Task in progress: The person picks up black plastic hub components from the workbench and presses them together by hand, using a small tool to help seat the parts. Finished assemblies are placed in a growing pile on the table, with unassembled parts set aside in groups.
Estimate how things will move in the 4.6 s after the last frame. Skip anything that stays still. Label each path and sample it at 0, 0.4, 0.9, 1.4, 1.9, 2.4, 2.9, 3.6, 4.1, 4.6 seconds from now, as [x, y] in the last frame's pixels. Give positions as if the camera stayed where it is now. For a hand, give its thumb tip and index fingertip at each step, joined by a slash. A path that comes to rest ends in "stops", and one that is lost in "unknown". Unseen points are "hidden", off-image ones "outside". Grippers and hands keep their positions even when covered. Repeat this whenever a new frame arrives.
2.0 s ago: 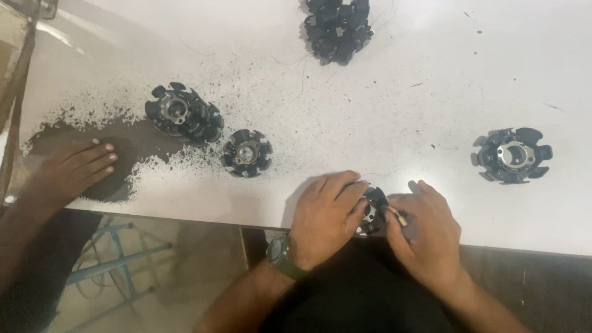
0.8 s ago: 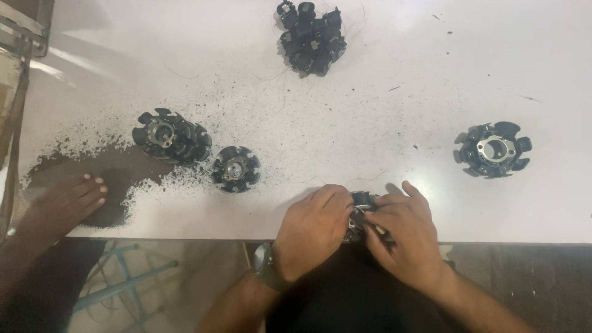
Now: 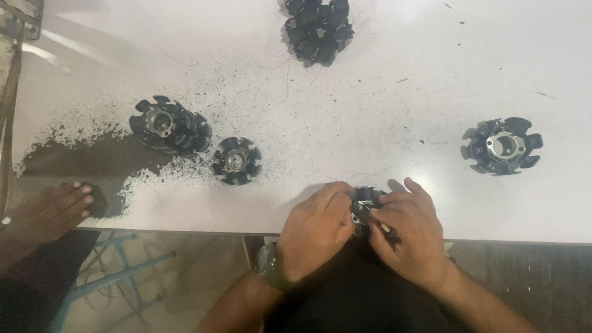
black plastic hub with metal ring: [363, 212] [363, 211] [461, 180] [496, 171] stops
black plastic hub with metal ring: [237, 161] [237, 161] [241, 158] [348, 205] [352, 202] [356, 200] [356, 201] [352, 207] stops
small thin hand tool: [383, 226] [383, 220] [486, 180] [483, 186] [382, 212] [380, 211] [381, 210] [384, 203] [378, 217] [377, 218]
left hand: [349, 213]/[349, 200] [353, 219]/[352, 203] [277, 163]/[227, 130] [362, 228]/[362, 178] [354, 202]/[350, 193] [357, 200]/[351, 197] [354, 200]/[351, 197] [341, 199]/[341, 188] [345, 197]/[344, 188] [343, 207]/[342, 195]
right hand: [371, 223]/[376, 213] [372, 220]/[374, 210] [475, 181]/[484, 178] [472, 192]/[484, 192] [373, 211]/[377, 198] [374, 210]/[375, 197] [374, 210]/[373, 198] [375, 202]/[379, 191] [369, 215]/[371, 206] [368, 215]/[370, 206]

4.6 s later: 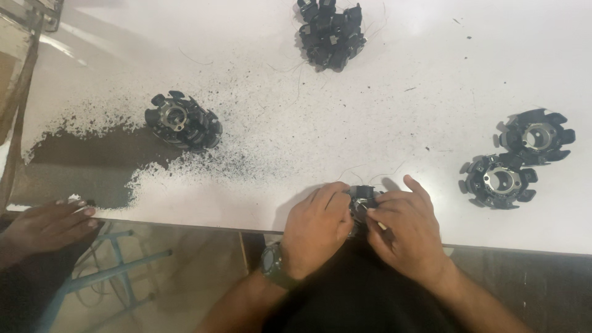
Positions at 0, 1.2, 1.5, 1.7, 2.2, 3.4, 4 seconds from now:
black plastic hub with metal ring: [360, 210] [489, 176] [487, 178] [493, 181] stops
black plastic hub with metal ring: [172, 116] [222, 144] [316, 184] [356, 209] [359, 207] stops
black plastic hub with metal ring: [199, 130] [233, 153] stops
small thin hand tool: [379, 223] [513, 177] [507, 177] [469, 198] [385, 220] stops
left hand: [346, 210]/[346, 199] [258, 171]/[196, 101] [331, 212]/[313, 141] [363, 239]/[359, 170] [359, 210]/[356, 201] [361, 205]/[358, 204] [362, 205]/[358, 202]
right hand: [370, 220]/[372, 211] [508, 189]/[516, 186] [498, 184]/[511, 184] [463, 201]/[476, 199] [378, 220]/[382, 207] stops

